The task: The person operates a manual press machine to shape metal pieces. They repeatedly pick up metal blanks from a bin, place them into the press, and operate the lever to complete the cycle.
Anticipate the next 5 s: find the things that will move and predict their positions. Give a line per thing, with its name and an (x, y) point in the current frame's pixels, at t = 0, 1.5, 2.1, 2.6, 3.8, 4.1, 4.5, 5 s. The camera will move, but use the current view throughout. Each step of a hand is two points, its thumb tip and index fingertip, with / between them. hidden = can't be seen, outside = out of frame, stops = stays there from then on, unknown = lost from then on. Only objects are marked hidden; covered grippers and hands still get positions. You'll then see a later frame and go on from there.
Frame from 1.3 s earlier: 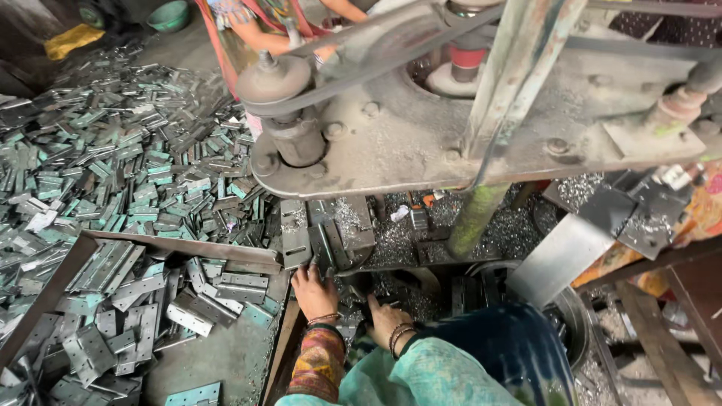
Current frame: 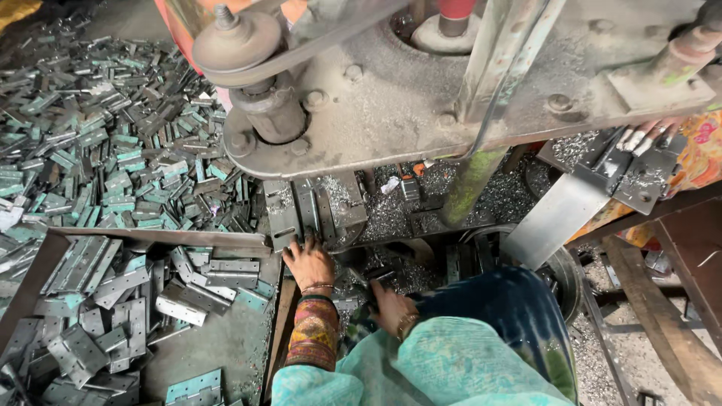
metal press lever with black grip: (368, 292) (373, 293) (370, 302) (361, 296) (366, 294) (365, 270) (368, 287) (372, 288)
steel hinge with holes: (315, 217) (311, 203) (310, 207) (306, 211) (322, 237) (320, 247) (334, 224) (322, 226)
left hand: (319, 253)/(317, 241) (320, 243)/(315, 230) (311, 227)/(310, 216) (306, 226)/(306, 218) (319, 271)/(317, 252) (311, 258)/(306, 247) (303, 236)/(293, 227) (329, 257)/(321, 244)
right hand: (372, 312)/(376, 280) (376, 313)/(380, 283) (372, 322)/(376, 289) (365, 317)/(370, 285) (367, 313)/(373, 281) (362, 278)/(370, 255) (362, 226)/(365, 219) (350, 269)/(341, 250)

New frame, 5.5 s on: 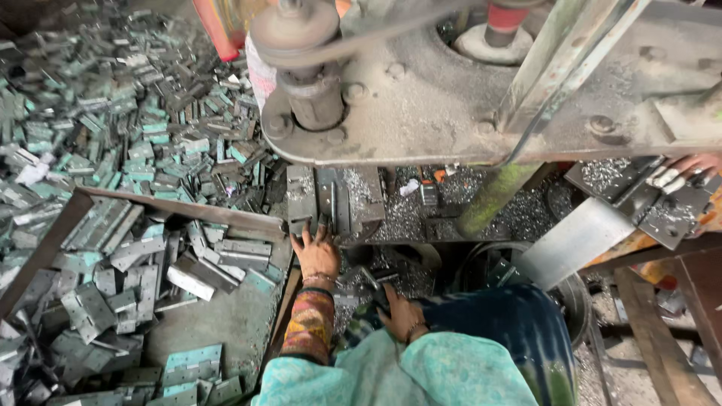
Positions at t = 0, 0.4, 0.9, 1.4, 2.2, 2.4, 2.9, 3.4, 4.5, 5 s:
metal press lever with black grip: (379, 293) (377, 311) (371, 289) (379, 302) (376, 298) (367, 290) (368, 293) (366, 292) (369, 298) (373, 301)
steel hinge with holes: (333, 206) (330, 213) (328, 199) (332, 199) (322, 186) (322, 186) (322, 186) (322, 186) (322, 186) hidden
teal-tinted steel hinge: (264, 279) (264, 279) (264, 279) (264, 279) (264, 279) (264, 279) (238, 305) (236, 334) (331, 234) (331, 219)
left hand: (331, 248)/(329, 237) (336, 244)/(328, 234) (329, 228)/(329, 219) (331, 226)/(329, 216) (306, 253)/(295, 239) (271, 288)/(251, 287) (257, 311)/(255, 305) (223, 333)/(218, 337) (324, 235)/(312, 222) (328, 255)/(329, 236)
right hand: (379, 315)/(388, 286) (375, 322)/(382, 289) (371, 316)/(380, 289) (375, 314)/(383, 280) (375, 316)/(381, 280) (371, 308)/(376, 277) (373, 311)/(375, 278) (372, 311)/(374, 279) (370, 318)/(374, 282) (374, 320)/(383, 290)

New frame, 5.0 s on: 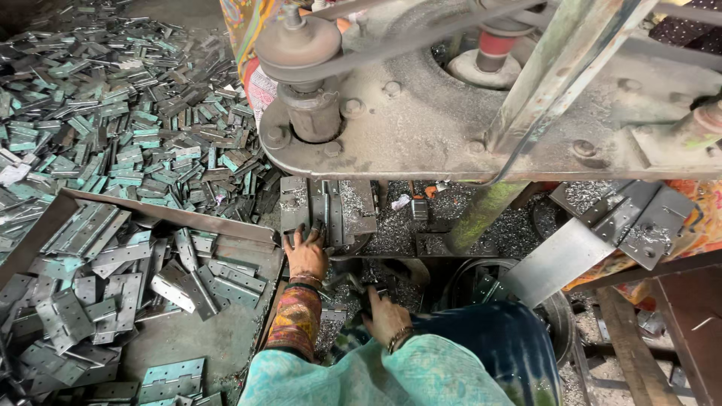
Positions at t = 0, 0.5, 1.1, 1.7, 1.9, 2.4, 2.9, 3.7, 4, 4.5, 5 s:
metal press lever with black grip: (365, 300) (363, 291) (361, 293) (365, 299) (367, 311) (363, 303) (367, 314) (360, 305) (363, 281) (362, 293) (355, 288)
teal-tinted steel hinge: (327, 217) (323, 203) (324, 199) (324, 198) (323, 204) (323, 202) (324, 202) (324, 241) (320, 249) (339, 233) (326, 223)
left hand: (322, 253)/(324, 234) (322, 240)/(319, 232) (321, 230)/(321, 222) (322, 222)/(319, 212) (320, 214)/(317, 208) (320, 213)/(318, 207) (323, 213)/(320, 207) (319, 275)/(319, 263) (316, 265)/(312, 256) (304, 243)/(290, 218) (327, 255)/(321, 241)
right hand: (366, 319)/(375, 290) (365, 317)/(372, 283) (361, 316)/(367, 285) (363, 317)/(371, 285) (364, 324)/(372, 290) (362, 321)/(371, 289) (365, 328)/(374, 298) (360, 325)/(369, 290) (359, 287)/(366, 265) (361, 244)/(364, 236) (356, 305)/(361, 271)

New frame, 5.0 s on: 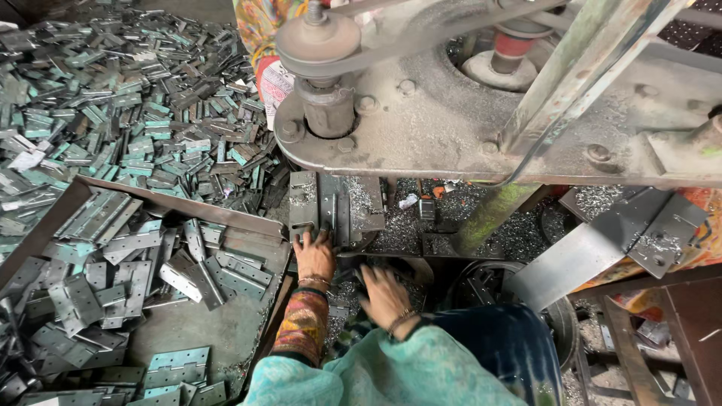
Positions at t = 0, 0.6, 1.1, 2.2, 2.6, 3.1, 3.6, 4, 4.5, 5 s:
metal press lever with black grip: (362, 284) (374, 297) (374, 304) (372, 309) (373, 300) (364, 292) (366, 293) (363, 291) (368, 293) (372, 303)
teal-tinted steel hinge: (335, 219) (336, 209) (332, 197) (331, 197) (330, 187) (330, 187) (330, 187) (330, 187) hidden hidden
grey steel hinge: (236, 282) (236, 282) (236, 282) (236, 282) (236, 282) (236, 276) (242, 267) (331, 226) (334, 216) (333, 211)
left hand: (335, 250)/(329, 236) (332, 244)/(330, 238) (331, 236)/(329, 228) (328, 213)/(326, 211) (301, 248)/(292, 238) (263, 281)/(229, 289) (251, 278)/(222, 274) (323, 234)/(303, 222) (333, 257)/(331, 238) (331, 246)/(329, 236)
right hand: (363, 301)/(368, 268) (372, 315)/(384, 283) (371, 319)/(381, 290) (369, 322)/(378, 293) (371, 318)/(380, 286) (367, 309)/(372, 280) (367, 309)/(371, 282) (365, 309)/(368, 278) (366, 314)/(377, 282) (367, 316)/(378, 286)

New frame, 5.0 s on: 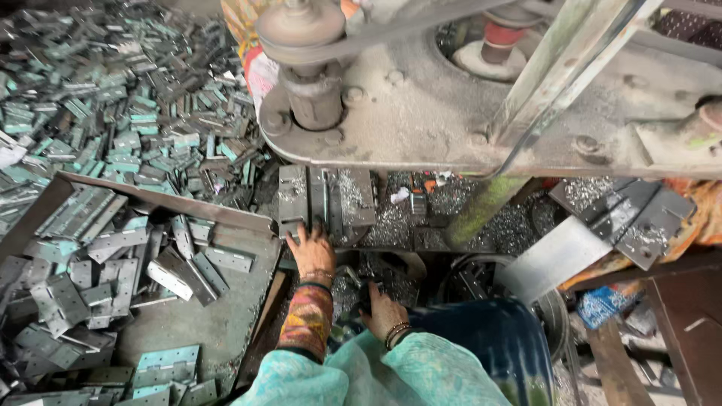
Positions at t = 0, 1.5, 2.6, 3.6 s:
left hand: (324, 239)/(321, 229) (325, 236)/(323, 232) (326, 216)/(325, 213) (345, 197)/(342, 184)
right hand: (361, 309)/(372, 279) (360, 313)/(369, 283) (364, 310)/(373, 280) (373, 285)/(381, 261)

